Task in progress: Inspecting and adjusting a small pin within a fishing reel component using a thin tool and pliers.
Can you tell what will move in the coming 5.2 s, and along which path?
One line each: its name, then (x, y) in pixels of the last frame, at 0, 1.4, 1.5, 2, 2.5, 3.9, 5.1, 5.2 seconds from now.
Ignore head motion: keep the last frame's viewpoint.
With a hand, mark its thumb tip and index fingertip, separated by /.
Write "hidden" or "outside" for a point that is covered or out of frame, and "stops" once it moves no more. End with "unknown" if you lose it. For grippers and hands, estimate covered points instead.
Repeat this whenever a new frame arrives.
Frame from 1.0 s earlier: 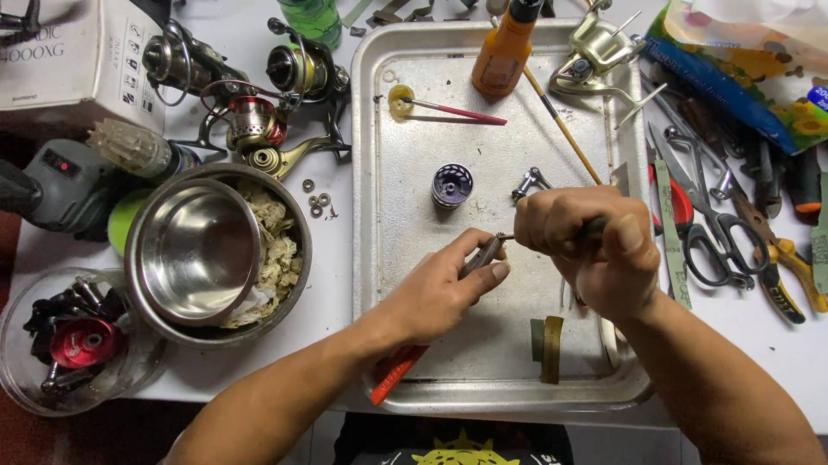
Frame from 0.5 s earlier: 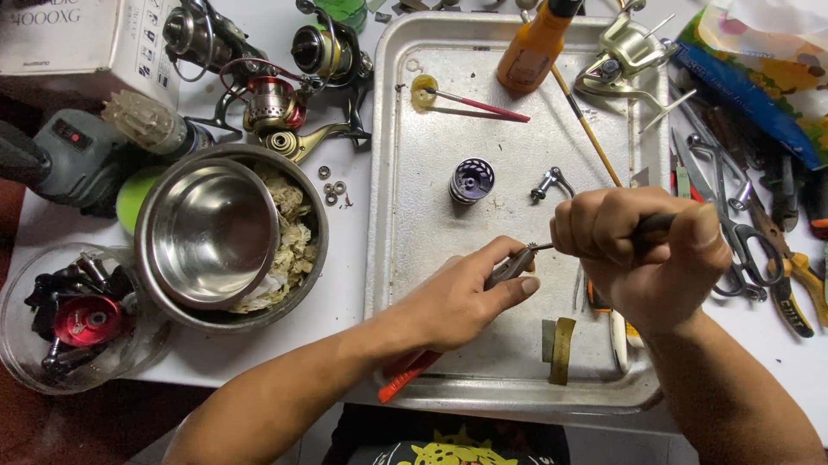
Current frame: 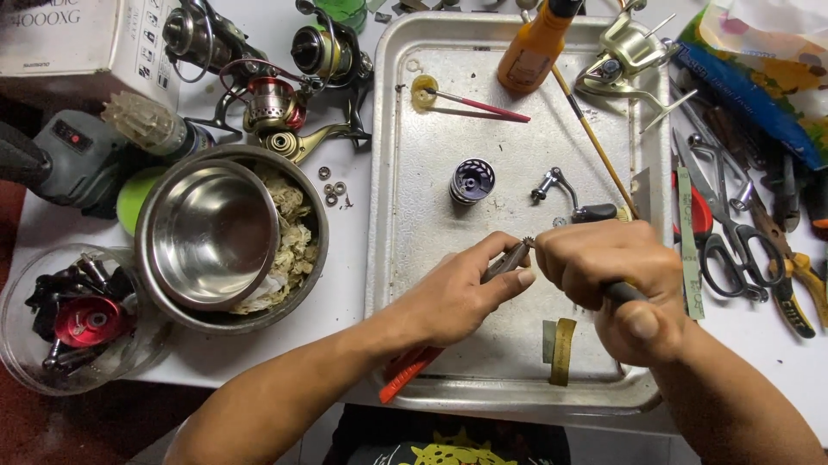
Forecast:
thin tool with black handle: (605, 284) (649, 243) (649, 240) (655, 230) (654, 231) (632, 254) (636, 245) (630, 244)
left hand: (533, 272)/(522, 275) (536, 276)/(546, 233) stops
right hand: (631, 316)/(601, 315) (707, 242)/(645, 272) (710, 238)/(644, 268) (721, 227)/(648, 261) (714, 225)/(647, 263) (682, 259)/(627, 280) (683, 245)/(636, 270) (671, 244)/(629, 266)

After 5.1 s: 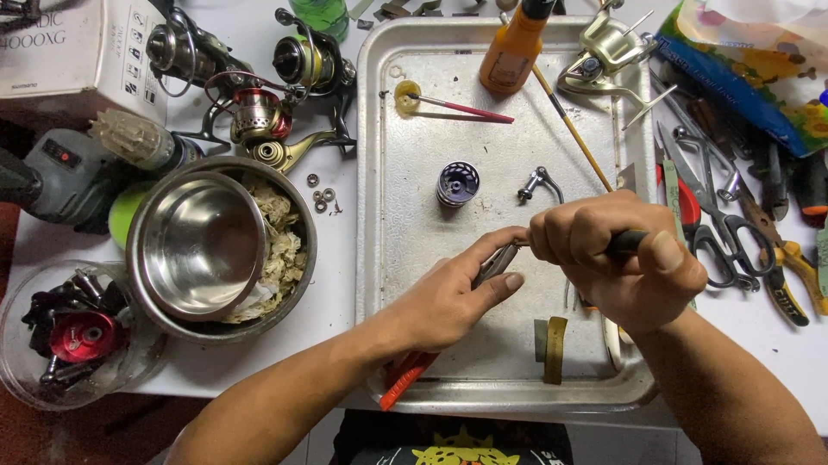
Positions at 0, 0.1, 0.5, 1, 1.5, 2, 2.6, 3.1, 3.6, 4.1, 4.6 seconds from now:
thin tool with black handle: (611, 242) (605, 241) (681, 228) (622, 234) (606, 243) (618, 232) (624, 234) (604, 244) (725, 241) (624, 250) (606, 246)
right hand: (651, 241)/(615, 266) (639, 241)/(608, 262) (766, 218)/(664, 258) (671, 227)/(623, 259) (640, 245)/(611, 269) (675, 223)/(593, 269) (672, 228)/(622, 257) (652, 246)/(590, 283) outside/(690, 277) (668, 253)/(617, 279) (647, 250)/(597, 276)

